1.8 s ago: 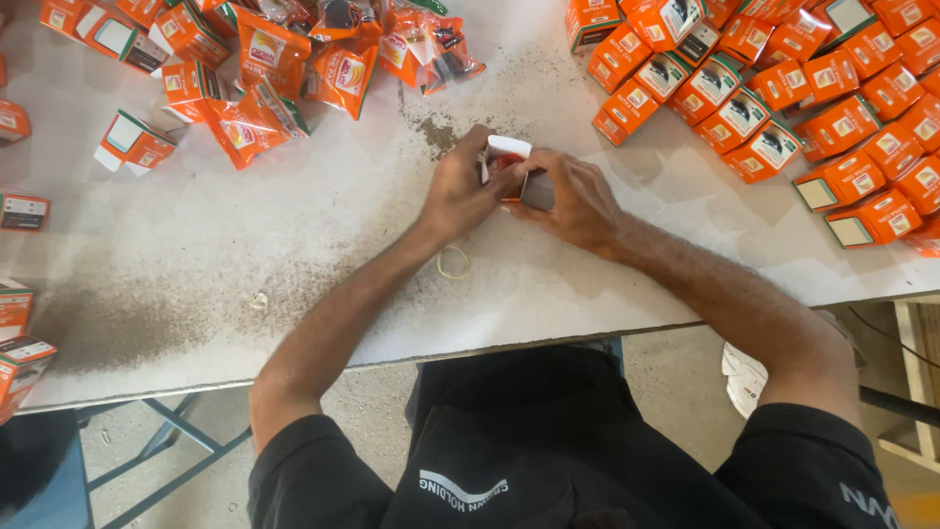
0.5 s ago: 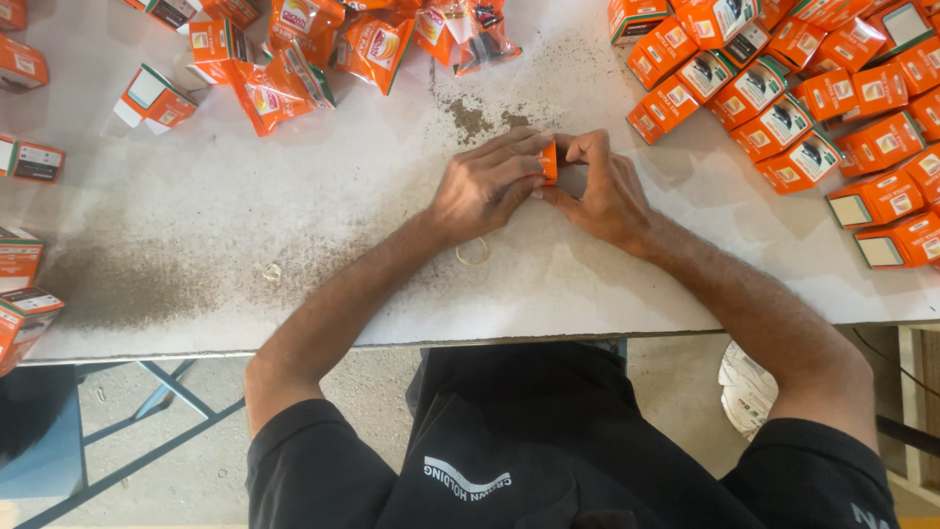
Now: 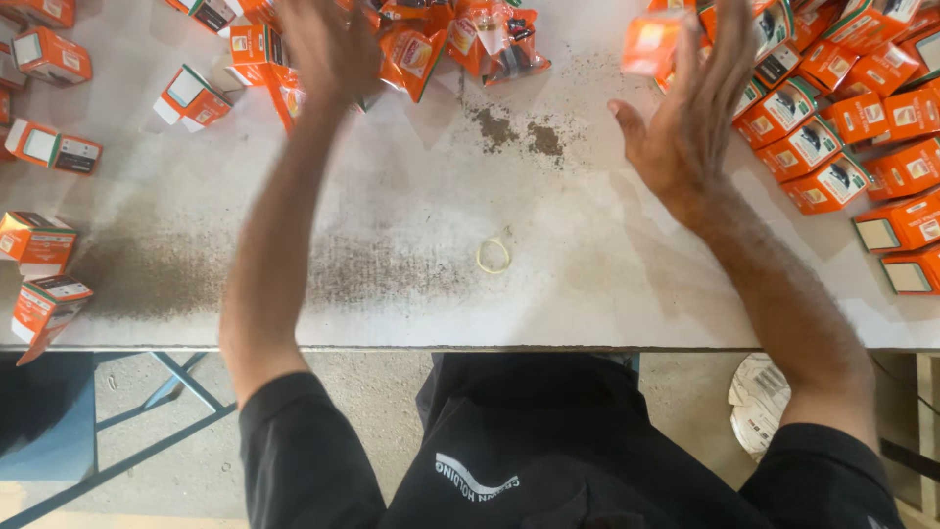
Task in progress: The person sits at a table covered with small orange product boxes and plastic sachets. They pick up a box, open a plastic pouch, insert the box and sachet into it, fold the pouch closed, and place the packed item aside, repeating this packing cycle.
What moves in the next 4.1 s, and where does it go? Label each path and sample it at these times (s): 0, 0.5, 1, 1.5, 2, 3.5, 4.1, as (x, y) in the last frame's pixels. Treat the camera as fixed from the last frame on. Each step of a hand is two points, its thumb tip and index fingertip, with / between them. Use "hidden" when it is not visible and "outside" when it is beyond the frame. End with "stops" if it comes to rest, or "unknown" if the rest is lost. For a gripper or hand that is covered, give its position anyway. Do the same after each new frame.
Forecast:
orange product box: hidden hidden (576, 142) (550, 149) (571, 155) (555, 158) (552, 164)
orange plastic sachet: (508, 41) (508, 41) (508, 41) (508, 41) (508, 41) (554, 166) hidden
right hand: (610, 118)/(669, 43) (552, 179)/(580, 109) (559, 178)/(591, 143) (563, 190)/(570, 153) (574, 180)/(576, 135) (552, 197)/(587, 139) (550, 195)/(567, 166)

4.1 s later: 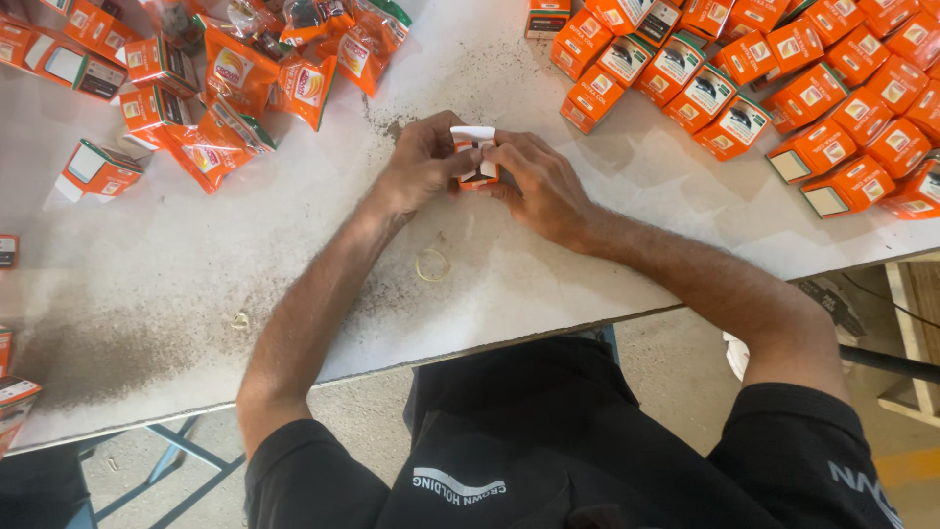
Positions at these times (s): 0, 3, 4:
orange product box: hidden (411, 19) (497, 175)
left hand: (483, 155)/(482, 148) (403, 42)/(397, 28) (467, 211)/(468, 210)
right hand: (481, 189)/(488, 158) (486, 170)/(510, 76) (484, 207)/(480, 160)

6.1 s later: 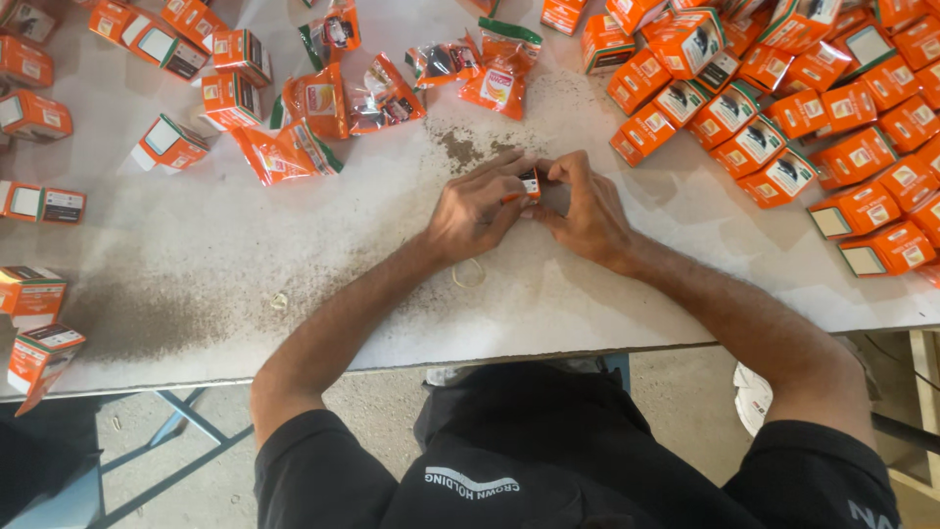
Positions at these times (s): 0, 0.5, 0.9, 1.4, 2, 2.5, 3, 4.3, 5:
orange product box: (529, 187) (577, 112) (562, 80) stops
orange product box: (231, 100) (231, 100) (291, 72) (541, 167) (536, 188) (533, 186) (523, 175) (516, 183) (530, 192)
orange plastic sachet: (499, 69) (499, 69) (499, 69) (501, 58) (529, 196) (527, 182) (517, 187) (515, 203) hidden
left hand: (524, 204)/(522, 188) (384, 125)/(347, 83) (354, 106)/(330, 90) (496, 85)/(513, 33) (517, 215)/(525, 200) (532, 194)/(525, 174) (520, 185)/(507, 149) (513, 179)/(515, 173) (523, 209)/(520, 196)
right hand: (525, 212)/(560, 171) (562, 137)/(600, 76) (512, 215)/(525, 143) (537, 204)/(555, 151) (528, 226)/(526, 173) (529, 223)/(531, 173) (517, 227)/(528, 176) (520, 219)/(525, 184) (529, 216)/(554, 180)

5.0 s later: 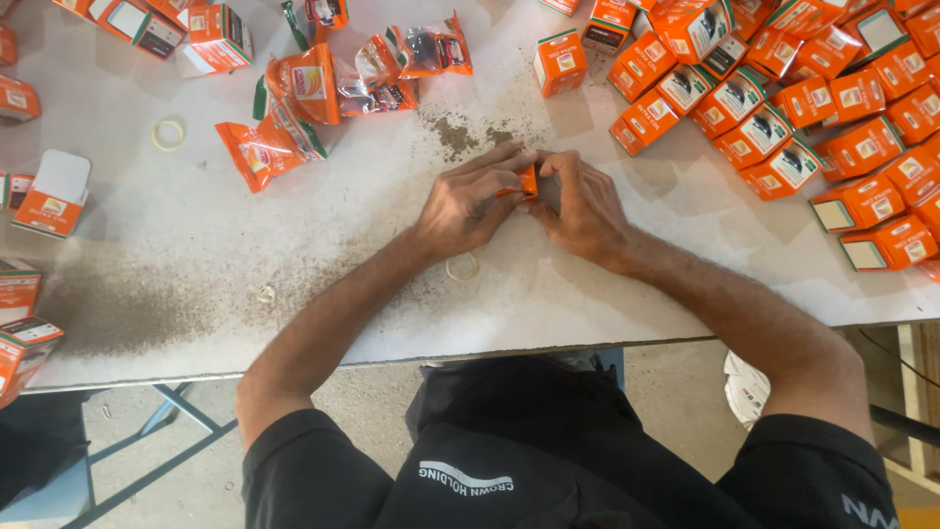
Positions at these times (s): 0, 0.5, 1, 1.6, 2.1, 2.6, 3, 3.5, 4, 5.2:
orange product box: (526, 181) (549, 117) hidden hidden hidden hidden hidden hidden hidden hidden
orange product box: hidden hidden hidden (515, 170) (521, 163) (509, 161) (508, 158) (516, 168) (519, 171) (584, 78)
orange product box: (219, 38) (219, 38) (219, 38) (219, 38) (219, 38) (219, 38) (219, 38) (219, 38) (219, 38) (514, 171)
orange plastic sachet: (430, 50) (430, 50) (430, 50) (471, 85) (518, 174) (510, 168) (505, 167) hidden hidden hidden
left hand: (518, 198)/(516, 185) (449, 111)/(440, 89) (478, 65)/outside (464, 100)/(463, 68) (517, 201)/(517, 162) (511, 170)/(494, 134) (499, 174)/(508, 147) (508, 172)/(507, 148) (512, 196)/(504, 180) (390, 118)/(393, 56)
right hand: (525, 205)/(551, 168) (555, 140)/(578, 87) (536, 177)/(552, 109) (523, 203)/(529, 152) (521, 207)/(522, 151) (516, 202)/(531, 143) (518, 198)/(509, 149) (519, 197)/(529, 163) (515, 196)/(542, 159) (513, 203)/(520, 147)

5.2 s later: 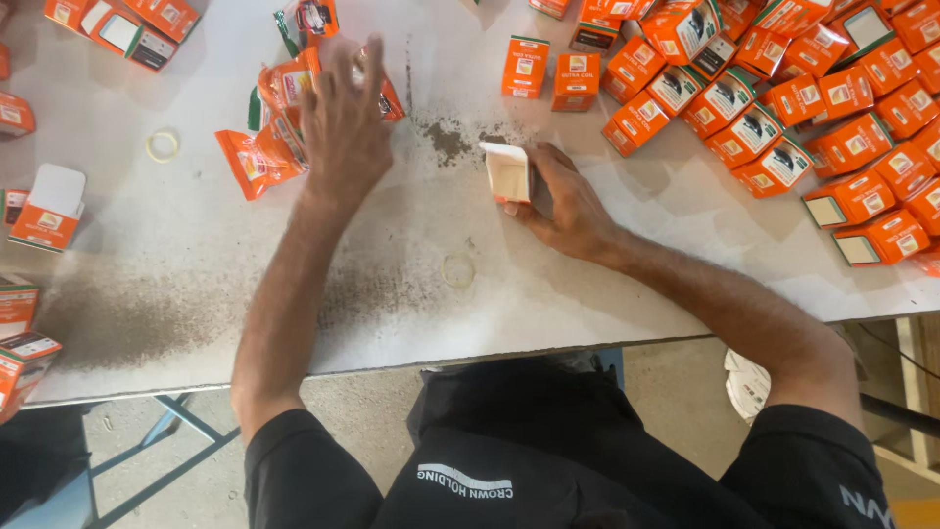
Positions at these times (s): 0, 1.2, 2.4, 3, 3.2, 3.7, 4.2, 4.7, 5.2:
orange product box: (508, 173) (502, 167) (509, 178) (506, 178) (632, 28) hidden hidden hidden hidden
orange product box: (131, 38) (131, 38) (131, 38) (131, 38) (131, 38) (210, 40) (519, 177) (520, 182) (515, 171)
orange plastic sachet: (378, 91) (507, 177) hidden hidden hidden hidden hidden hidden hidden
orange plastic sachet: (288, 85) (288, 85) (288, 85) (288, 85) (288, 85) (288, 85) (288, 85) (466, 199) (512, 178)
left hand: (384, 124)/(384, 62) (499, 170)/(485, 142) (501, 202)/(499, 182) (492, 212)/(485, 187) (317, 79)/(255, 32) (251, 78)/(216, 12) (368, 163)/(412, 117) (460, 201)/(462, 180) (513, 192)/(504, 177)
right hand: (508, 206)/(514, 150) (505, 210)/(526, 147) (512, 203)/(536, 168) (519, 193)/(514, 146) (568, 114)/(628, 47) (506, 200)/(515, 138) (516, 222)/(521, 151) (511, 216)/(521, 161) (514, 211)/(519, 155)

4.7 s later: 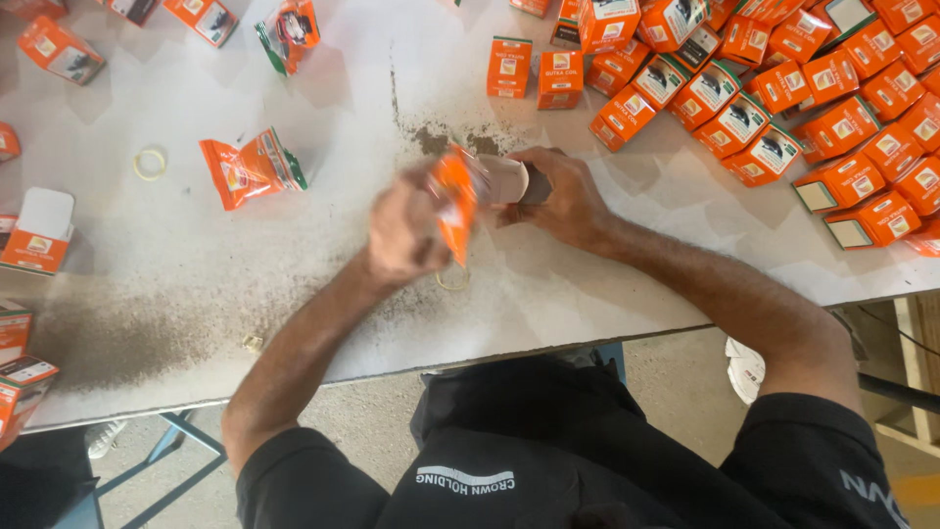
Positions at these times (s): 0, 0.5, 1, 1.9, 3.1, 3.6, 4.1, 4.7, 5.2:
orange product box: (510, 181) (505, 170) (489, 163) (495, 179) hidden hidden hidden hidden hidden
orange product box: hidden hidden hidden hidden hidden (532, 116) (499, 186) (513, 188) (497, 173)
orange plastic sachet: (455, 201) (500, 178) (491, 171) hidden hidden hidden hidden hidden hidden
orange plastic sachet: hidden hidden hidden hidden outside outside (415, 53) (429, 112) (429, 112)
left hand: (451, 203)/(451, 183) (504, 191)/(494, 176) (485, 156)/(479, 146) (492, 201)/(493, 172) unknown
right hand: (503, 215)/(510, 160) (506, 210)/(508, 154) (498, 203)/(512, 135) (501, 199)/(527, 156) (523, 159)/(546, 116) (541, 156)/(552, 92) (498, 219)/(500, 161) (500, 218)/(501, 173) (494, 217)/(496, 163)

